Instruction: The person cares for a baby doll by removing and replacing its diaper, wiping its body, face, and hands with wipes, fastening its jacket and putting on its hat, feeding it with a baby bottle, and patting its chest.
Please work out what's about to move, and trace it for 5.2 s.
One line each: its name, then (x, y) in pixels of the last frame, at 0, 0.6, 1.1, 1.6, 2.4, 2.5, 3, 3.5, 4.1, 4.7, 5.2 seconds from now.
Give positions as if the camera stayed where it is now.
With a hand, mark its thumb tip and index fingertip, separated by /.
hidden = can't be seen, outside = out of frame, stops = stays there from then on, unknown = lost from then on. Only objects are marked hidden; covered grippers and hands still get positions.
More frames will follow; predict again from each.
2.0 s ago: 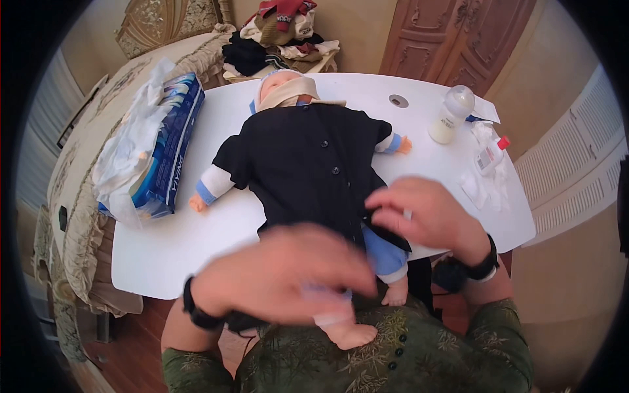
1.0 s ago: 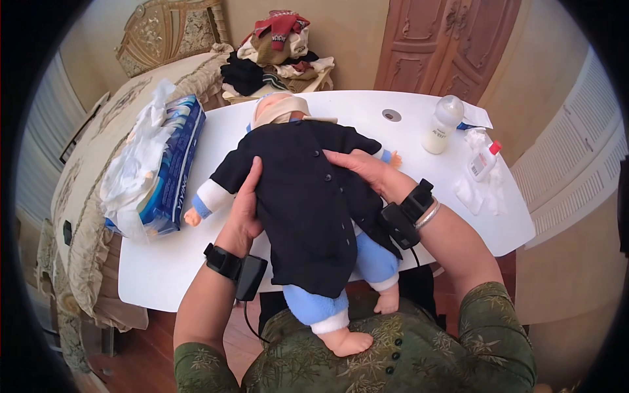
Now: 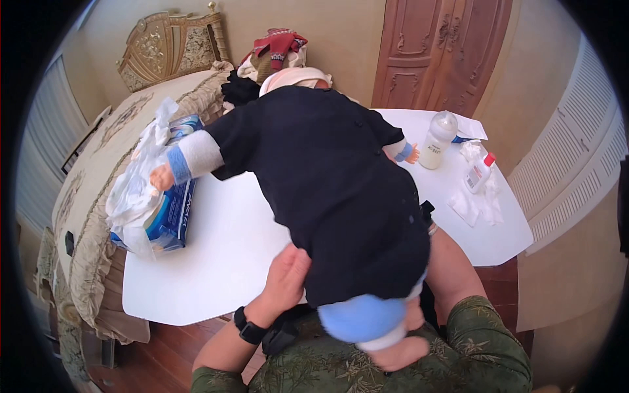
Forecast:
baby doll: (329, 187) (317, 209) (326, 208) (317, 210) (334, 213) (330, 210) (318, 198) (335, 203) (346, 201) (358, 209) (349, 201)
blue and white baby hat: (275, 77) (260, 137) (263, 140) (261, 141) (246, 174) (246, 177) (243, 177) (243, 177) (243, 177) (254, 177) (240, 147)
black doll jacket with cream collar: (329, 187) (317, 209) (326, 208) (317, 210) (344, 222) (341, 218) (325, 187) (358, 211) (354, 205) (363, 214) (356, 206)
left hand: (305, 250)/(312, 232) (308, 269)/(322, 269) (344, 308)/(357, 313) (240, 208)/(232, 196) (282, 208)/(268, 194) (295, 215)/(276, 193) (303, 224)/(286, 180) (321, 236)/(324, 200) (302, 222)/(291, 216) (291, 207)/(306, 212) (284, 220)/(292, 196)
right hand: (363, 151)/(350, 144) (362, 174)/(348, 177) (419, 213)/(418, 218) (321, 231)/(340, 168) (316, 144)/(293, 129) (313, 148)/(291, 136) (344, 234)/(349, 227) (313, 136)/(314, 126) (358, 146)/(340, 121) (357, 179)/(358, 140) (373, 231)/(382, 176)

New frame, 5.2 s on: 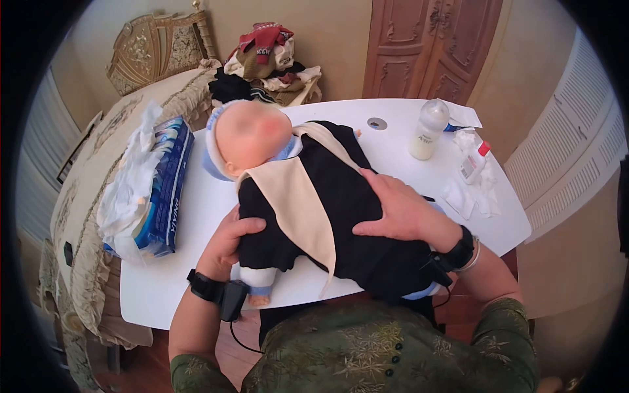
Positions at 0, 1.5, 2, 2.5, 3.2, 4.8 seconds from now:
baby doll: (329, 201) (324, 213) (323, 211) (331, 217) (319, 232) (220, 303)
blue and white baby hat: (213, 152) (180, 148) (177, 148) (184, 150) (184, 176) (152, 269)
black doll jacket with cream collar: (336, 206) (339, 226) (332, 223) (345, 230) (345, 243) (240, 293)
left hand: (263, 224)/(273, 198) (285, 197)/(274, 131) (285, 191)/(282, 136) (290, 186)/(296, 143) (242, 188)/(256, 158) (148, 337)/(132, 301)
right hand: (358, 230)/(367, 171) (349, 244)/(349, 184) (352, 231)/(349, 177) (341, 197)/(338, 163) (357, 220)/(341, 216) (392, 230)/(368, 214)

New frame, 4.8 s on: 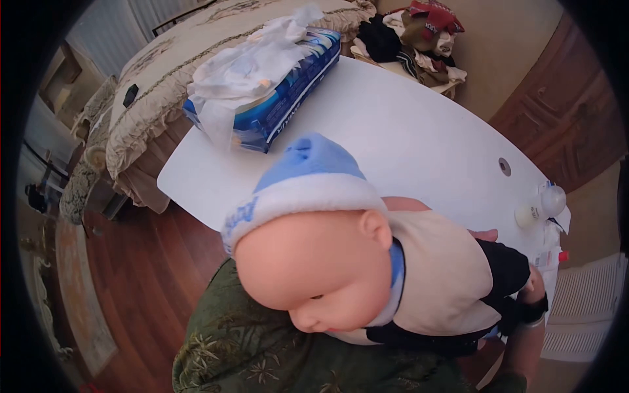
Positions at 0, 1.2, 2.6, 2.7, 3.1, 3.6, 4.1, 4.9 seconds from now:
baby doll: (398, 285) (373, 288) (406, 237) (411, 226) (416, 211) (410, 224) (410, 220) (407, 217)
blue and white baby hat: (300, 182) (280, 187) (290, 120) (297, 115) (308, 106) (300, 105) (294, 83) (301, 110)
black doll jacket with cream collar: (442, 290) (416, 294) (421, 249) (422, 236) (426, 225) (416, 231) (414, 230) (410, 223)
left hand: (214, 257)/(208, 192) (281, 259)/(281, 228) (321, 147)/(341, 143) (332, 135)/(351, 132) (396, 125)/(409, 119) (372, 170)/(390, 162) (370, 137)/(384, 130) (357, 112)/(370, 102)
right hand: (508, 283)/(496, 256) (500, 295)/(494, 281) (474, 278)/(489, 237) (478, 271)/(485, 232) (472, 251)/(472, 219) (479, 252)/(484, 218) (574, 274)/(574, 274) (550, 249)/(554, 248)

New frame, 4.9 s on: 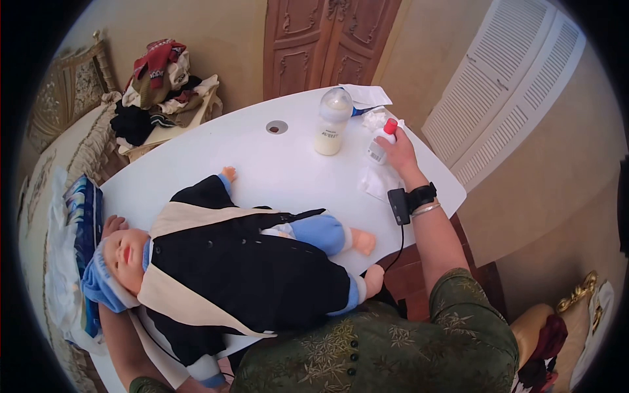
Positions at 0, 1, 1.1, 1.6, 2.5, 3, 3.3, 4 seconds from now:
baby doll: (231, 265) (218, 266) (218, 266) (218, 266) (212, 267) (206, 265) (200, 272) (153, 304)
blue and white baby hat: (101, 283) (138, 367) (136, 369) (131, 315) (116, 323) (106, 310) (95, 309) (82, 307)
black doll jacket with cream collar: (236, 267) (224, 269) (224, 269) (224, 269) (220, 268) (226, 270) (223, 274) (177, 308)
left hand: (127, 240)/(126, 223) (91, 282)/(103, 273) (91, 279)/(104, 270) (81, 256)/(82, 244) (97, 309)/(102, 283) (139, 291)/(120, 261) (121, 274)/(116, 237) (77, 269)/(111, 278)
right hand: (378, 138)/(383, 131) (366, 140)/(372, 127) (371, 140)/(378, 127) (152, 361)/(146, 318) (156, 203)/(191, 196) (163, 219)/(194, 221) (169, 235)/(199, 223) (90, 232)/(90, 233)

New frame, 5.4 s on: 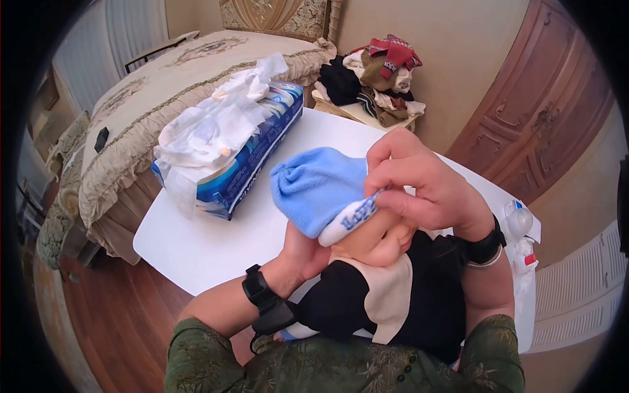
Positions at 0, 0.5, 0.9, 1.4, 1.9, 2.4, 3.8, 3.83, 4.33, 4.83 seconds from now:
baby doll: (393, 275) (401, 278) (403, 276) (404, 277) (409, 278) (408, 280) (372, 269) (371, 268) (365, 269) (376, 266)
blue and white baby hat: (322, 192) (356, 196) (364, 197) (361, 198) (363, 194) (334, 181) (295, 162) (294, 161) (277, 166) (297, 166)
black doll jacket with cream collar: (413, 290) (417, 298) (418, 297) (419, 298) (421, 299) (416, 292) (375, 277) (374, 276) (367, 277) (380, 275)
left hand: (314, 187)/(348, 184) (338, 199)/(360, 198) (350, 202)/(369, 206) (343, 199)/(368, 203) (350, 202)/(377, 205) (363, 204)/(373, 202) (291, 201)/(307, 199) (288, 201)/(304, 199) (274, 205)/(289, 204) (297, 204)/(311, 202)
right hand: (383, 201)/(373, 198) (404, 204)/(403, 199) (397, 168)/(389, 168) (404, 196)/(396, 182) (412, 170)/(381, 164) (419, 212)/(411, 198) (534, 231)/(534, 227) (532, 231)/(533, 226) (529, 228)/(528, 228) (537, 230)/(534, 231)

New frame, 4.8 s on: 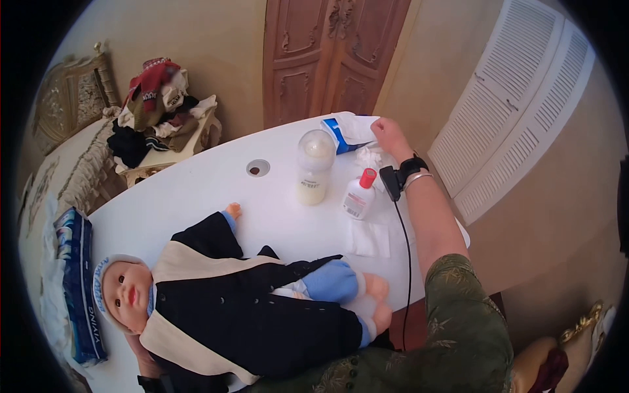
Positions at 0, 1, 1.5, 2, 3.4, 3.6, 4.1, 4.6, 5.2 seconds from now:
baby doll: (221, 305) (230, 300) (231, 301) (233, 302) (214, 319) (201, 330) (197, 353) (195, 354) (165, 330)
blue and white baby hat: (101, 285) (107, 282) (109, 280) (111, 278) (98, 305) (97, 306) (107, 320) (111, 326) (96, 331)
black doll jacket with cream collar: (231, 309) (240, 304) (243, 304) (245, 304) (230, 324) (222, 334) (229, 371) (220, 372) (177, 306)
white wipe: (358, 128) (355, 127) (350, 127) (382, 84) (306, 243) (266, 243) (99, 315) (130, 320) (153, 359)
left hand: (124, 313)/(134, 300) (120, 307)/(123, 290) unknown
right hand: (370, 129)/(369, 131) (356, 136)/(357, 136) (361, 126)/(361, 122) (414, 78)/(413, 66) (302, 223)/(298, 214) (266, 210)/(258, 195) (115, 314)/(100, 308) (146, 334)/(128, 324) (179, 384)/(159, 380)

